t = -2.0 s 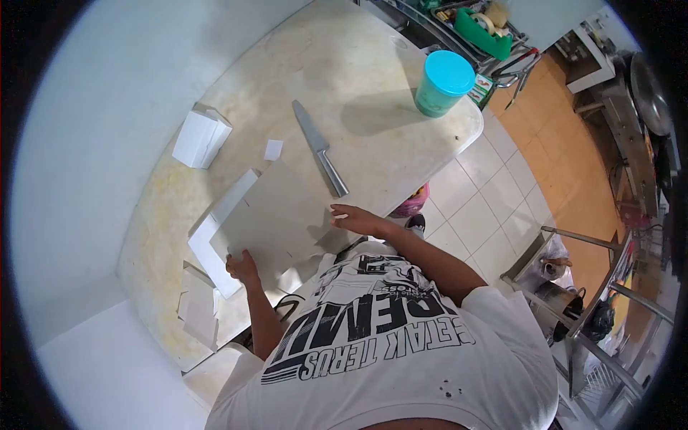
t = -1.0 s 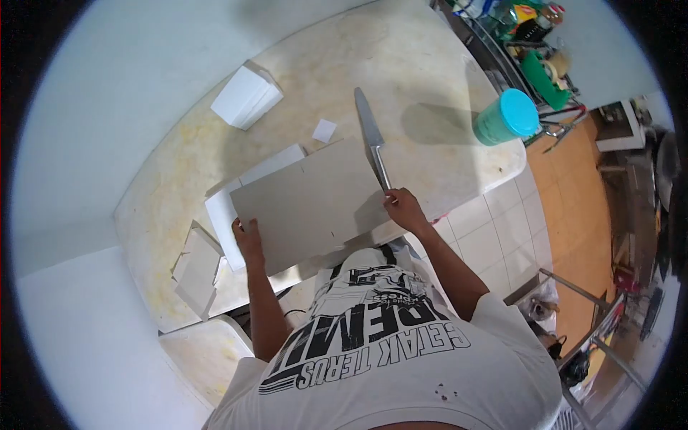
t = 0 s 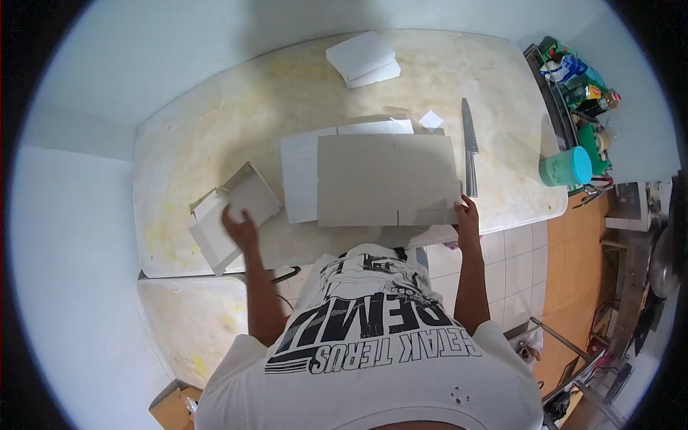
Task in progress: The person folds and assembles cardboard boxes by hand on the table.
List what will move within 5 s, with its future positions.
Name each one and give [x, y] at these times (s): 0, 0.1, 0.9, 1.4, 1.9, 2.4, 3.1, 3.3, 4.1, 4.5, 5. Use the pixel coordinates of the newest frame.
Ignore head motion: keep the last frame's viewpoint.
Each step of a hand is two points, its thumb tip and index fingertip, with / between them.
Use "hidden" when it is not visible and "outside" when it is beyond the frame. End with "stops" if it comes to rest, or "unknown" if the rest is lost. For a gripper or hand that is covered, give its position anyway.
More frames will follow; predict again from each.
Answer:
flat gray cardboard sheet: [387, 180] [386, 181] [489, 114] [474, 135] stops
cardboard box blank with folded flaps: [234, 213] [236, 213] [222, 208] [304, 172] [352, 182] [349, 170] [338, 164] [338, 161] [349, 146] [354, 143] [352, 152]
left hand: [243, 210]/[227, 205] [211, 232]/[192, 231] [207, 245]/[205, 234] [250, 215]/[248, 200] [274, 169]/[289, 160] [292, 196]/[311, 189] [332, 196]/[324, 192] [332, 195]/[322, 188] [353, 192]/[330, 173] [362, 197]/[340, 178] [332, 170]/[313, 152]
right hand: [456, 203]/[460, 195] [449, 206]/[449, 198] [492, 182]/[493, 186] [429, 161]/[418, 149] [423, 169]/[429, 162] [416, 163]/[409, 152] [380, 230]/[382, 215] [391, 195]/[392, 194] [405, 168]/[399, 164] [405, 172]/[398, 166] [411, 177]/[404, 172]

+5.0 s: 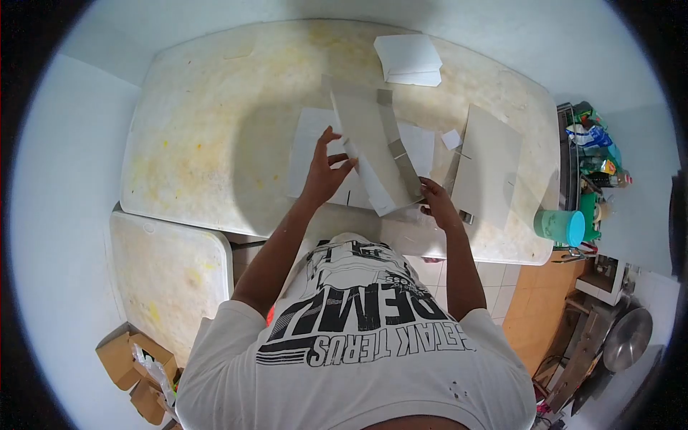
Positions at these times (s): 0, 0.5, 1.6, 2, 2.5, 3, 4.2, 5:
cardboard box blank with folded flaps: [372, 145] [361, 148] [372, 145] [372, 149] [370, 148] [370, 147] [369, 152] [377, 162]
left hand: [352, 158]/[339, 134] [331, 174]/[329, 172] [339, 179]/[338, 175] [343, 172]/[339, 167] [345, 173]/[339, 162] [347, 175]/[343, 163] [347, 176]/[348, 172] [350, 194]/[352, 194]
right hand: [421, 188]/[416, 180] [381, 188]/[385, 167] [354, 184]/[352, 169] [351, 172]/[350, 171] [352, 168]/[349, 170] [355, 169]/[353, 166] [359, 199]/[366, 182] [365, 197]/[371, 183]

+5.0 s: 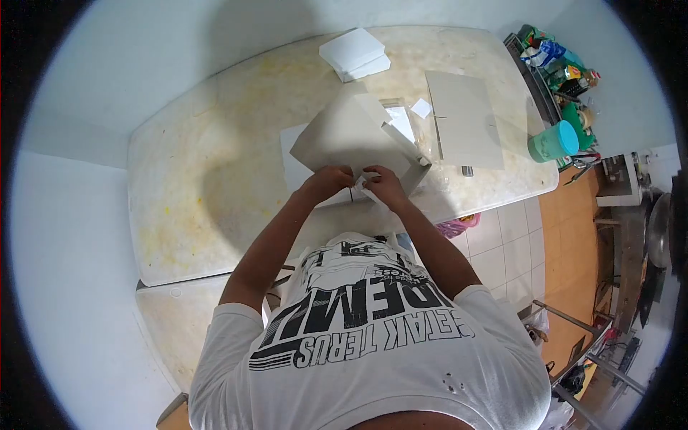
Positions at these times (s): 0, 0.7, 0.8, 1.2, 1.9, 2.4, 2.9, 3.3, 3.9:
cardboard box blank with folded flaps: [362, 148] [358, 147] [357, 147] [353, 149] [364, 154] [363, 153] [371, 159] [376, 160] [381, 161]
left hand: [350, 185]/[351, 185] [346, 185]/[340, 179] [346, 183]/[336, 178] [339, 190]/[337, 188] [344, 193]/[344, 191] [348, 189]/[345, 184] [342, 185]/[345, 183] [347, 186]/[351, 188] [348, 181]/[352, 186]
right hand: [364, 185]/[365, 171] [361, 186]/[361, 178] [357, 184]/[358, 176] [352, 185]/[353, 176] [349, 186]/[350, 174] [353, 183]/[350, 179] [353, 187]/[350, 183] [357, 183]/[355, 183] [360, 185]/[356, 180]

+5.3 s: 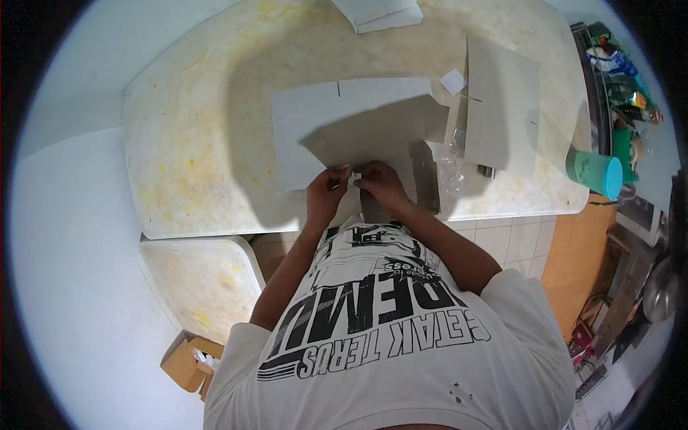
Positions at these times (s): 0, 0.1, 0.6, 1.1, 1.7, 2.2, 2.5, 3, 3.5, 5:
cardboard box blank with folded flaps: [382, 148] [384, 150] [389, 155] [389, 153] [386, 142] [396, 157] [392, 149] [389, 148] [399, 158] [407, 160]
left hand: [345, 180]/[345, 174] [346, 183]/[345, 178] [349, 185]/[348, 183] [349, 185]/[349, 183] [344, 178]/[341, 174] [350, 189]/[350, 186] [350, 187]/[347, 184] [354, 186]/[347, 185] [353, 194]/[351, 191] [361, 184]/[360, 176]
right hand: [355, 183]/[363, 176] [355, 183]/[363, 177] [357, 179]/[369, 172] [359, 178]/[371, 168] [358, 182]/[368, 171] [362, 184]/[367, 169] [361, 184]/[368, 173] [360, 188]/[365, 180] [368, 185]/[375, 173] [371, 177]/[382, 173]

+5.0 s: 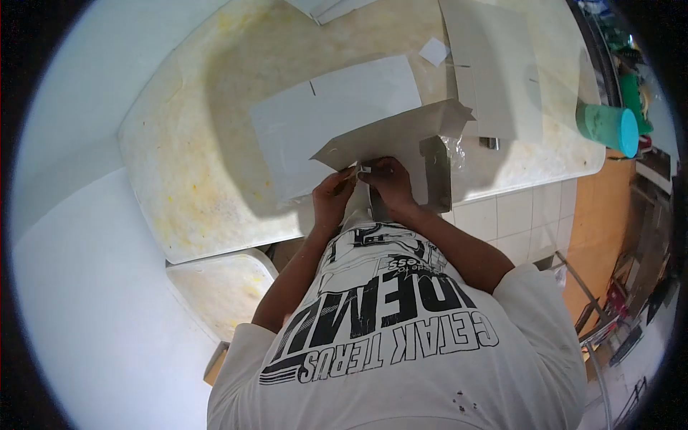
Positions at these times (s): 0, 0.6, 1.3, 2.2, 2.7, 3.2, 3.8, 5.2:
cardboard box blank with folded flaps: [398, 148] [406, 158] [408, 155] [408, 156] [412, 171] [406, 153] [417, 166] [395, 143]
left hand: [354, 182]/[352, 174] [359, 182]/[356, 176] [354, 180]/[354, 176] [362, 175]/[365, 176] [364, 180]/[361, 173] [356, 183]/[353, 180] [366, 191]/[360, 192] [358, 168]/[355, 160]
right hand: [361, 175]/[374, 167] [365, 172]/[377, 167] [369, 174]/[384, 163] [377, 172]/[389, 162] [375, 177]/[388, 168] [366, 182]/[366, 169] [371, 187]/[375, 176] [381, 177]/[376, 166]

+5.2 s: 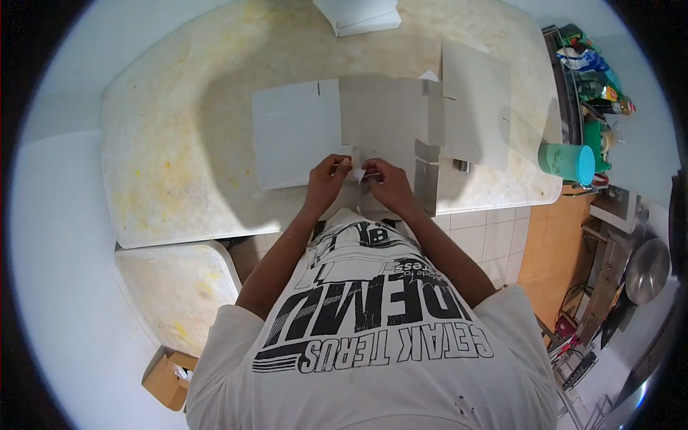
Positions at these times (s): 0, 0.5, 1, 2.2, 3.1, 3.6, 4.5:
cardboard box blank with folded flaps: [387, 148] [393, 147] [375, 143] [376, 133] [362, 136] [372, 135] [385, 134]
left hand: [350, 165]/[347, 158] [340, 154]/[340, 148] [327, 148]/[320, 144] [332, 138]/[313, 140] [373, 164]/[372, 161] [379, 183]/[370, 175] [371, 183]/[378, 171]
right hand: [369, 177]/[366, 167] [367, 177]/[363, 176] [434, 139]/[437, 131] [422, 127]/[418, 119] [390, 173]/[388, 156] [394, 168]/[394, 159] [400, 182]/[401, 172]

